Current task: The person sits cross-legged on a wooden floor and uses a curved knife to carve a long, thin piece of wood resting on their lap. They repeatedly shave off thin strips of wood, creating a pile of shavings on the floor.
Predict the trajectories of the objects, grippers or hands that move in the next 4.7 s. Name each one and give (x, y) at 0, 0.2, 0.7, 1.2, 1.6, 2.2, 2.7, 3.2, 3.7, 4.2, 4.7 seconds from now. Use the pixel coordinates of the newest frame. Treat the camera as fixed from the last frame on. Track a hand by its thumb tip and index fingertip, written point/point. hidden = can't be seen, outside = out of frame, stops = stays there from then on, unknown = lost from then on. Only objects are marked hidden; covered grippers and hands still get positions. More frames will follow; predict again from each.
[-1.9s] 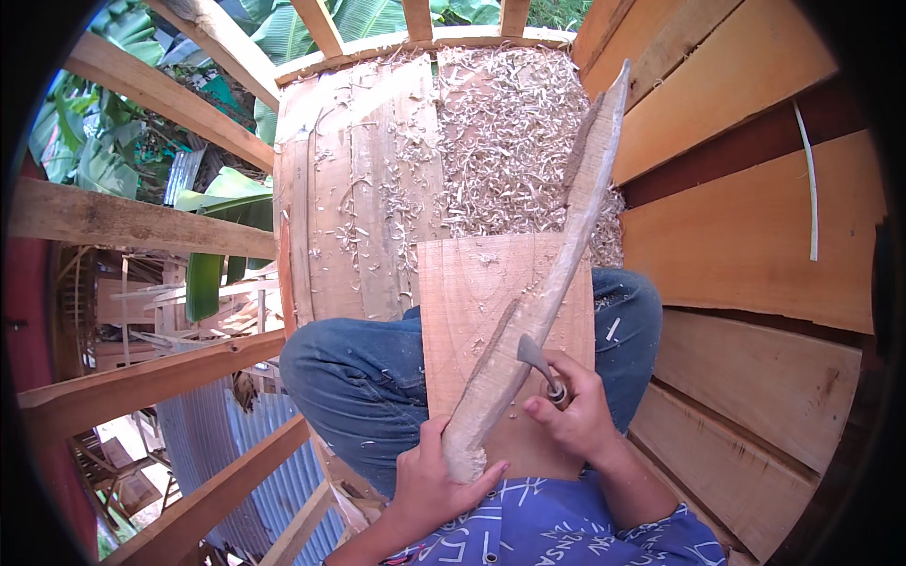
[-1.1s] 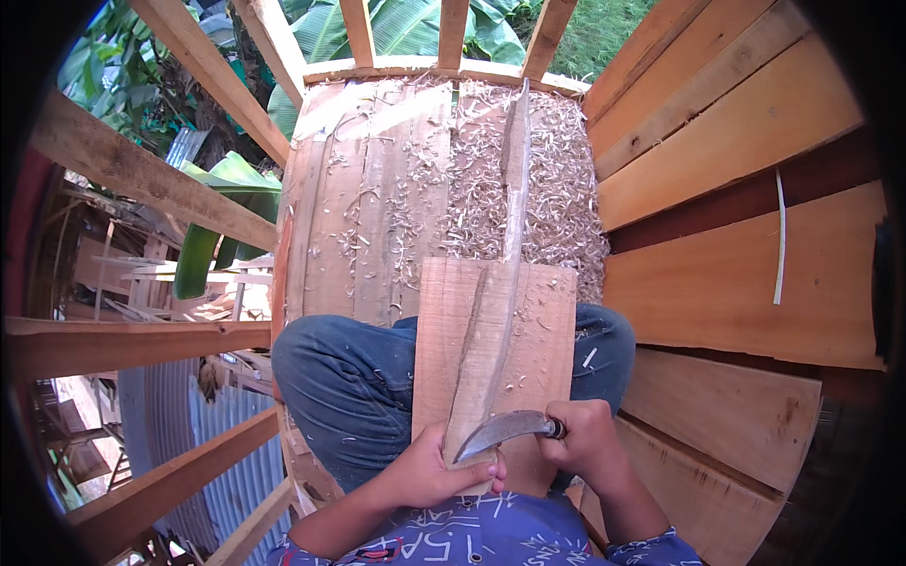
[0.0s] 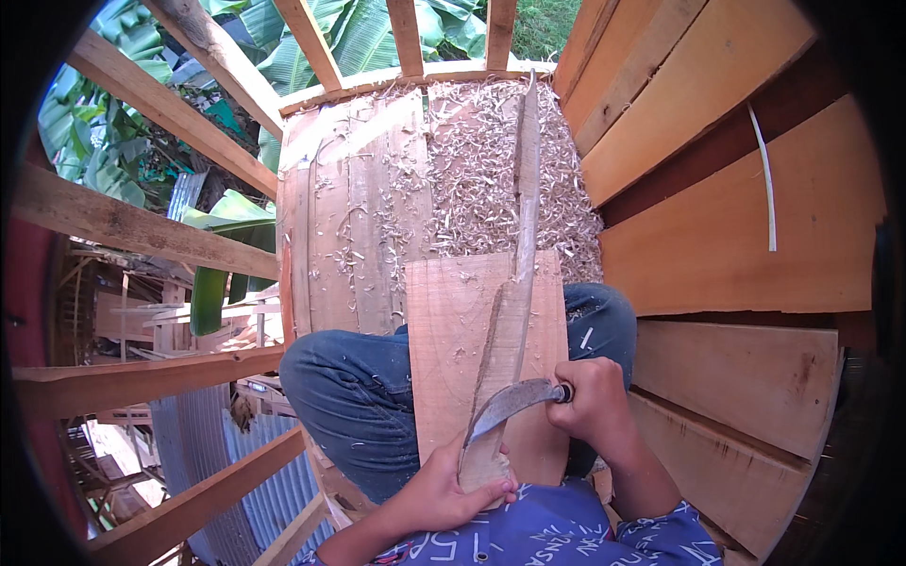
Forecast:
long carved piece of wood: (521, 280) (567, 337) (573, 312) (567, 305) (568, 293) (557, 319) (550, 306) (535, 290) (541, 284) (504, 272) (527, 286)
curved knife: (527, 395) (593, 294) (608, 282) (594, 300) (608, 318) (582, 308) (549, 350) (552, 329) (573, 315) (584, 343) (513, 372)
left hand: (510, 482)/(505, 455) (529, 508)/(527, 482) (503, 496)/(502, 470) (478, 455)/(464, 424) (488, 468)/(477, 438) (479, 488)/(478, 450) (479, 489)/(464, 459) (487, 460)/(446, 439) (511, 460)/(503, 420) (503, 428)/(493, 428) (501, 434)/(492, 402)
right hand: (553, 389)/(557, 386) (601, 319)/(605, 328) (599, 304)/(608, 333) (536, 351)/(518, 327) (556, 347)/(553, 375) (599, 309)/(609, 325) (570, 344)/(581, 350) (527, 348)/(535, 351) (514, 378)/(512, 372) (541, 372)/(530, 374) (514, 381)/(571, 375)

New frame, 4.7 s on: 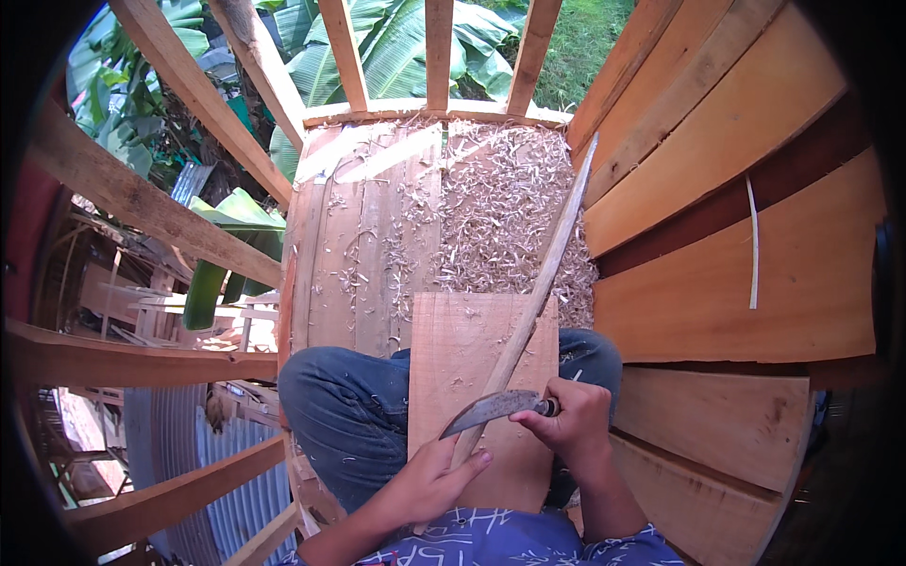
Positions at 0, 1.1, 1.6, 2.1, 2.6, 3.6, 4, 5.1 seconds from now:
long carved piece of wood: (527, 325) (503, 327) (561, 386) (542, 378) (542, 384) (455, 468) (467, 463) (465, 477)
curved knife: (507, 403) (531, 417) (607, 328) (567, 353) (590, 329) (509, 437) (577, 375) (587, 376)
left hand: (492, 459)/(484, 429) (484, 452)/(458, 394) (504, 497)/(495, 451) (488, 488)/(469, 452) (474, 494)/(465, 454) (394, 541)/(388, 510) (409, 535)/(391, 512) (400, 542)/(389, 508)
right hand: (508, 411)/(559, 410) (533, 422)/(544, 428) (598, 355)/(606, 368) (580, 362)/(587, 373) (593, 349)/(600, 362) (519, 451)/(554, 455) (574, 399)/(606, 418) (575, 404)/(608, 425)

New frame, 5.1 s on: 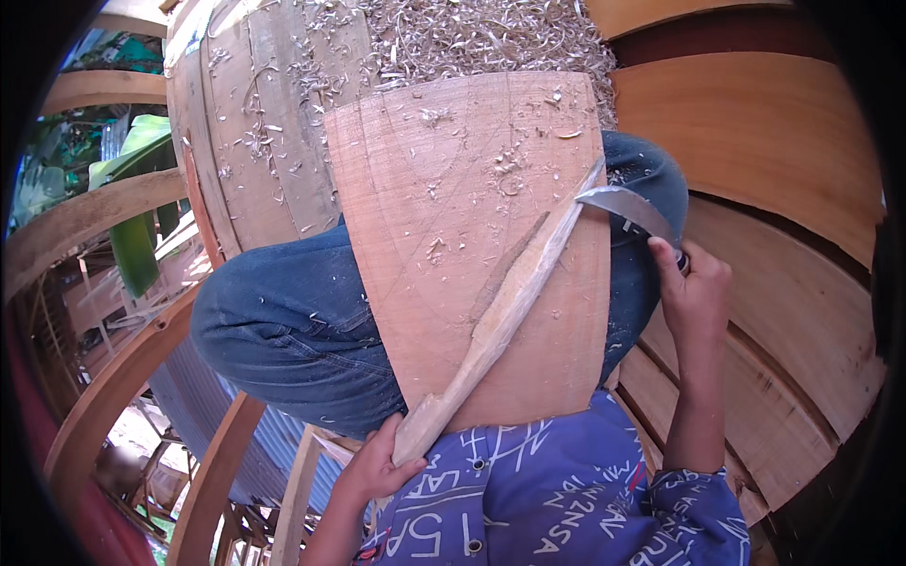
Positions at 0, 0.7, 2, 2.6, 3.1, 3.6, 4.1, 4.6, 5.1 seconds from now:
long carved piece of wood: (483, 354) (479, 352) (491, 351) (503, 349) (507, 346) (509, 340) (510, 348) (508, 337) (505, 331)
curved knife: (640, 212) (659, 194) (550, 312) (491, 394) (676, 220) (538, 355) (701, 251) (636, 278) (564, 302)
left hand: (426, 464)/(403, 415) (428, 466)/(406, 417) (436, 461)/(411, 418) (435, 462)/(414, 416) (439, 462)/(415, 415) (439, 459)/(419, 415) (444, 455)/(424, 415) (439, 450)/(403, 438) (439, 446)/(400, 429)
right hand: (629, 258)/(672, 288) (645, 246)/(676, 281) (566, 331)/(623, 337) (524, 413)/(558, 403) (655, 272)/(682, 296) (547, 371)/(605, 366) (693, 288)/(709, 323) (636, 311)/(671, 331) (575, 320)/(636, 323)

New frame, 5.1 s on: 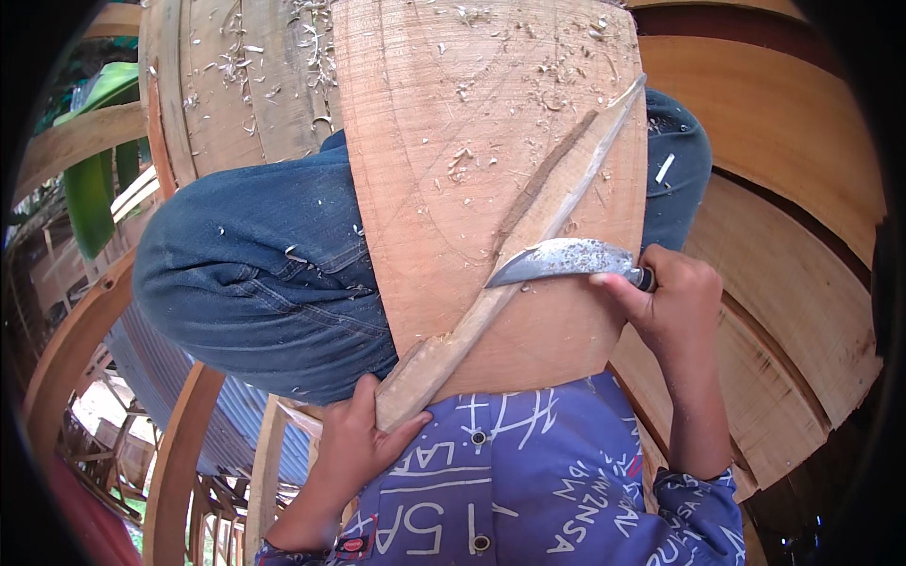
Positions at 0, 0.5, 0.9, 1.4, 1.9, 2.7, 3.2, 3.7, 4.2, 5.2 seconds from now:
long carved piece of wood: (503, 287) (501, 288) (506, 286) (512, 293) (523, 294) (499, 280) (495, 275) (504, 280) (506, 273) (502, 279)
curved knife: (578, 258) (551, 271) (620, 180) (685, 161) (685, 203) (639, 239) (559, 254) (556, 260) (619, 170) (564, 248)
right hand: (592, 277)/(652, 287) (577, 300)/(628, 302) (637, 234)/(677, 255) (672, 208)/(695, 242) (698, 242)/(708, 278) (644, 273)/(645, 323) (583, 289)/(625, 300) (594, 273)/(640, 288) (643, 205)/(681, 245) (581, 280)/(630, 300)

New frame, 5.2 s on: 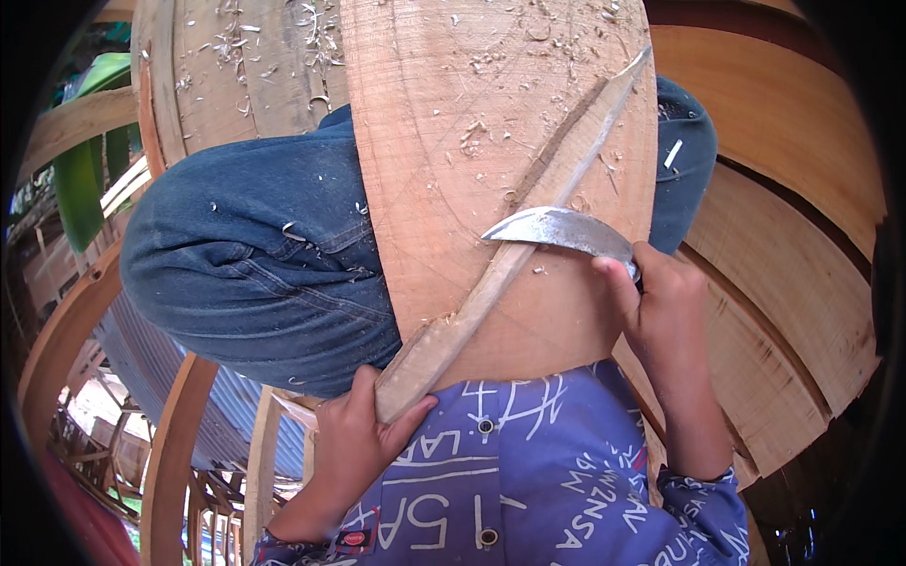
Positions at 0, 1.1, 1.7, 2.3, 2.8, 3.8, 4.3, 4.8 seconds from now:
long carved piece of wood: (507, 263) (516, 256) (499, 241) (486, 244) (484, 242) (483, 266) (476, 274) (463, 268)
curved knife: (572, 231) (602, 173) (594, 163) (676, 115) (626, 178) (684, 103) (655, 156) (657, 129)
left hand: (434, 401)/(383, 394) (441, 401)/(389, 376) (437, 382)/(389, 361) (431, 382)/(383, 354) (427, 385)/(381, 362) (423, 406)/(384, 375) (405, 432)/(399, 380) (402, 430)/(398, 384)
right hand: (590, 263)/(638, 285) (616, 203)/(661, 228) (611, 199)/(652, 220) (666, 160)/(684, 198) (650, 213)/(666, 249) (683, 139)/(696, 186) (681, 188)/(692, 226) (668, 164)/(688, 203)

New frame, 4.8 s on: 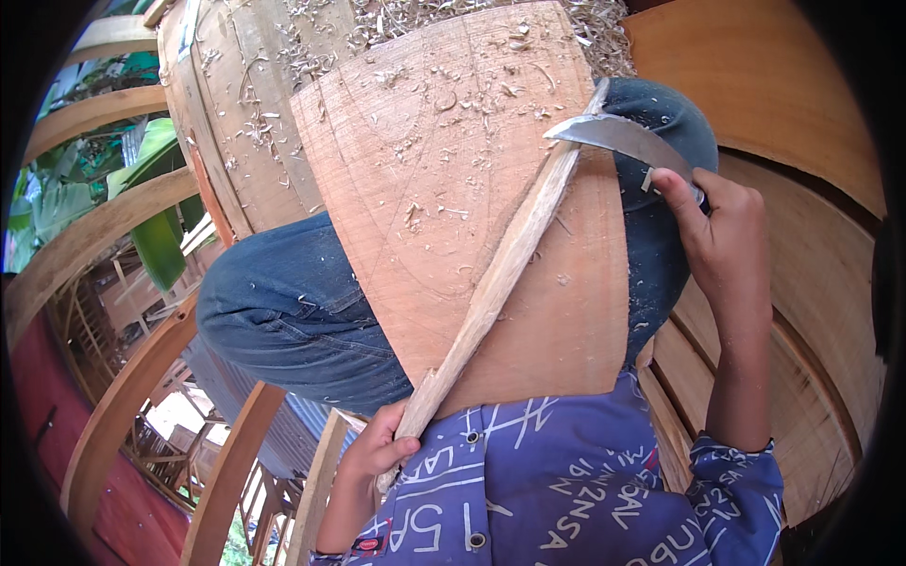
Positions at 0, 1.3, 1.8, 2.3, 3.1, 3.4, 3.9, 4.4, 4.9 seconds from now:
long carved piece of wood: (486, 301) (502, 314) (505, 313) (515, 303) (516, 296) (504, 296) (499, 281) (486, 276) (465, 285)
curved knife: (634, 141) (655, 154) (638, 215) (600, 198) (583, 173) (652, 89) (561, 154) (618, 91) (537, 263)
left hand: (420, 442)/(432, 404) (433, 448)/(432, 400) (439, 437)/(409, 416) (452, 433)/(413, 413) (449, 427)/(413, 409) (451, 418)/(415, 399) (450, 413)/(416, 395) (445, 406)/(420, 381) (437, 399)/(418, 383)
right hand: (645, 181)/(690, 215) (666, 187)/(700, 233) (643, 234)/(687, 264) (613, 213)/(685, 228) (593, 197)/(673, 218) (656, 119)/(708, 176) (568, 175)/(649, 192) (635, 114)/(678, 167) (570, 284)/(599, 284)

